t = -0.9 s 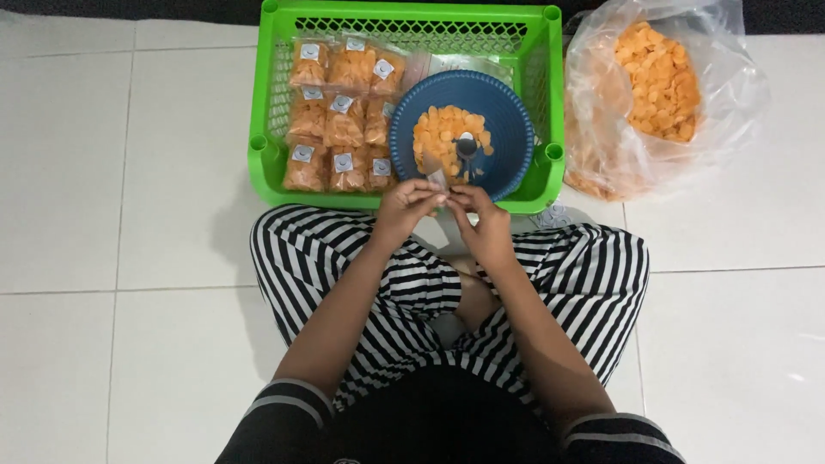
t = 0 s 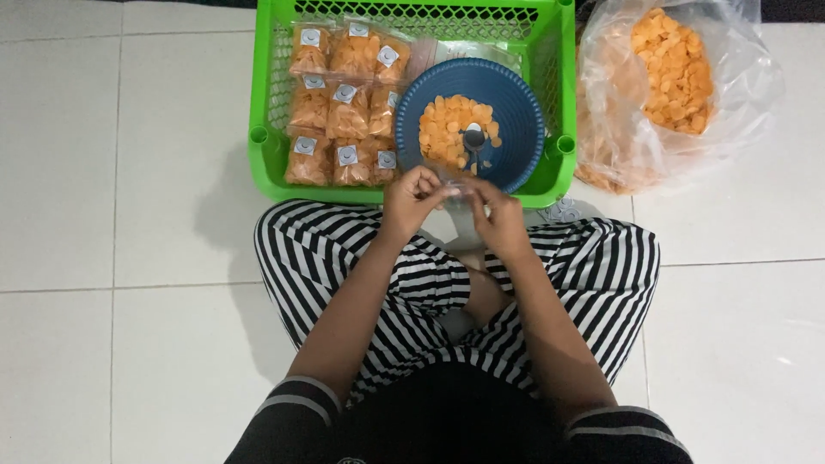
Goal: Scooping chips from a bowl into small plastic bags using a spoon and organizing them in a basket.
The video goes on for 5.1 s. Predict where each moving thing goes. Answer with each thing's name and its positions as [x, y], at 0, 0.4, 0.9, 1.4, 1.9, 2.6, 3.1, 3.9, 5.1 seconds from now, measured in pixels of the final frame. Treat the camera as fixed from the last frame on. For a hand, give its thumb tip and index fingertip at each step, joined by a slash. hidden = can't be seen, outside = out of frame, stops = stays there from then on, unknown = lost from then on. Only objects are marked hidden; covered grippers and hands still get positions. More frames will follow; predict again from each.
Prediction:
small clear plastic bag: [449, 184] [458, 194] [452, 192] [440, 180] [434, 167] [433, 171] [439, 169] stops
metal spoon: [473, 148] [473, 148] [473, 148] [479, 154] [483, 136] [485, 154] [479, 167] stops
left hand: [451, 189]/[440, 187] [467, 218]/[466, 174] [465, 204]/[448, 177] [457, 189]/[426, 153] [453, 176]/[424, 141] [448, 185]/[423, 152] [456, 179]/[427, 148] stops
right hand: [471, 193]/[460, 183] [483, 196]/[472, 182] [475, 196]/[503, 184] [483, 189]/[499, 185] [494, 178]/[495, 167] [521, 176]/[506, 173] [523, 187]/[510, 181] [501, 199]/[499, 183] [528, 187]/[511, 180]

